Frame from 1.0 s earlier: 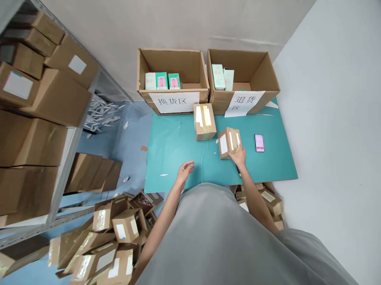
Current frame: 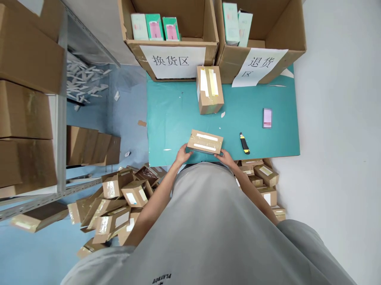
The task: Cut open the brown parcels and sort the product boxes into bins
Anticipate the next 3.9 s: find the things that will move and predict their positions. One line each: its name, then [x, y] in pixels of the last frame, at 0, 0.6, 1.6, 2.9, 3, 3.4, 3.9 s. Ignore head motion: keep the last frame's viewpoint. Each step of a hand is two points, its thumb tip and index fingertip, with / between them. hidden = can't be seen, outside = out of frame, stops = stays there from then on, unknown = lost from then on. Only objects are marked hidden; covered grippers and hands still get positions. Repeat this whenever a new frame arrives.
left hand: [193, 151]/[191, 143] [187, 145]/[188, 146] [189, 144]/[190, 145] unknown
right hand: [213, 153]/[215, 147] [220, 142]/[216, 144] [222, 140]/[220, 141] [218, 144]/[216, 145] [218, 147]/[216, 146] [217, 146]/[217, 144] [219, 140]/[217, 140]

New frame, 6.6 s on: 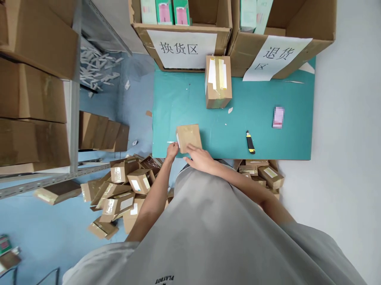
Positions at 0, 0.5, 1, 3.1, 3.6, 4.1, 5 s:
small brown cardboard parcel: [189, 139] [191, 136] [206, 133] stops
larger brown parcel with yellow tape: [218, 81] [218, 81] [218, 81] [202, 72] [203, 71] stops
black and yellow utility knife: [250, 142] [250, 142] [250, 142] [250, 142] [250, 142] [244, 141] [206, 134]
left hand: [179, 140]/[181, 142] [179, 137]/[180, 140] [192, 130]/[191, 131] [192, 85]/[184, 74] unknown
right hand: [185, 156]/[183, 149] [192, 151]/[190, 145] [220, 124]/[221, 123] [189, 97]/[188, 88] [231, 115]/[234, 111] [242, 138]/[244, 136] [199, 135]/[202, 134]

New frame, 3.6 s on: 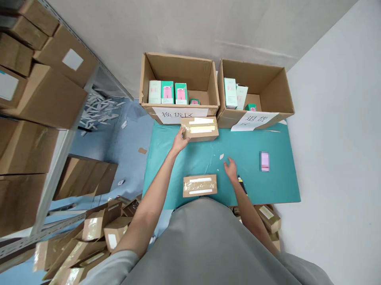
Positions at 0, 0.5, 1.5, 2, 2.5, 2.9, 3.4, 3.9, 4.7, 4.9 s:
small brown cardboard parcel: [200, 185] [202, 184] [202, 186] [203, 186] [202, 185] [205, 184] [205, 184] [200, 185] [215, 180] [215, 181]
black and yellow utility knife: [242, 185] [238, 186] [202, 185] [203, 186] [210, 182] [234, 180] [234, 181] stops
right hand: [224, 162]/[227, 157] [236, 183]/[237, 180] [195, 188]/[198, 184] [193, 190]/[196, 185] [194, 190]/[199, 188] [223, 182]/[224, 182] [226, 184]/[226, 182] [227, 182]/[228, 183] stops

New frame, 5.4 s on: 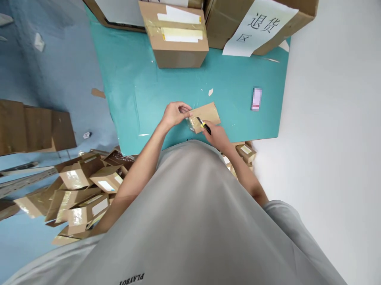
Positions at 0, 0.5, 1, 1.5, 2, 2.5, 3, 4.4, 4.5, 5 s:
black and yellow utility knife: [206, 127] [199, 128] [197, 127] [197, 132] [197, 134] [222, 122] [224, 131] [224, 125] [223, 125] [221, 123]
left hand: [193, 115]/[191, 111] [194, 115]/[191, 111] [192, 116]/[191, 111] [191, 115]/[190, 112] [190, 117]/[187, 114] [194, 125]/[188, 113] [195, 127]/[191, 110] [217, 131]/[221, 119] stops
right hand: [204, 129]/[201, 122] [196, 128]/[195, 119] [195, 128]/[194, 122] [198, 134]/[196, 134] [202, 136]/[197, 135] [217, 122]/[217, 117] [217, 124]/[217, 126] [221, 122]/[220, 116] [220, 122]/[219, 116] [217, 123]/[219, 119]

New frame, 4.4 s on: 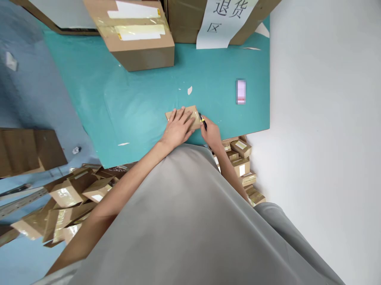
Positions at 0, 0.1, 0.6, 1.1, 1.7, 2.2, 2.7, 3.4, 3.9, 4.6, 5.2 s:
small brown cardboard parcel: [184, 120] [184, 119] [184, 119] [184, 120] [172, 125] [173, 126] [176, 129] [176, 128] [177, 128] [177, 128] [169, 128]
black and yellow utility knife: [204, 123] [203, 124] [202, 122] [203, 129] [201, 128] [200, 127] [180, 131] [167, 131] [216, 124] [214, 125] [200, 130]
left hand: [196, 131]/[199, 118] [195, 131]/[199, 118] [197, 131]/[201, 117] [195, 132]/[199, 119] [175, 138]/[175, 123] [160, 135]/[154, 128] [161, 137]/[159, 126] [163, 137]/[160, 125] [161, 137]/[160, 125] [159, 129]/[155, 123] [150, 129]/[145, 128]
right hand: [200, 121]/[199, 115] [199, 121]/[199, 115] [197, 123]/[200, 118] [203, 132]/[202, 129] [194, 121]/[196, 124] [190, 122]/[193, 125] [175, 131]/[177, 129] [163, 133]/[168, 131] [201, 126]/[202, 128] [208, 122]/[210, 129] [188, 124]/[194, 128]

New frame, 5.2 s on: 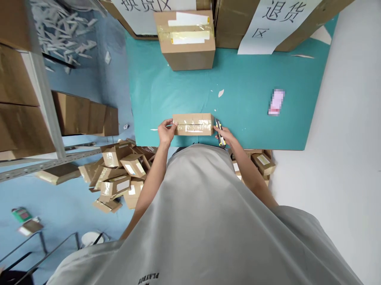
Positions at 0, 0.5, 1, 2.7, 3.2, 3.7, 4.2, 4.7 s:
small brown cardboard parcel: [193, 124] [204, 118] stops
black and yellow utility knife: [220, 133] [225, 120] [212, 125] [192, 134] [225, 128] [221, 124] [220, 126] [226, 131]
left hand: [177, 122]/[173, 120] [189, 122]/[189, 120] [192, 114]/[192, 110] [190, 114]/[191, 111] [213, 122]/[216, 114] [214, 122]/[216, 115] [215, 123]/[218, 117] [213, 122]/[215, 116]
right hand: [211, 125]/[215, 130] [215, 121]/[219, 123] [207, 127]/[208, 122] [194, 142]/[194, 138] [222, 124]/[220, 121] [219, 125]/[218, 120] [222, 130]/[220, 128] [226, 130]/[226, 126]

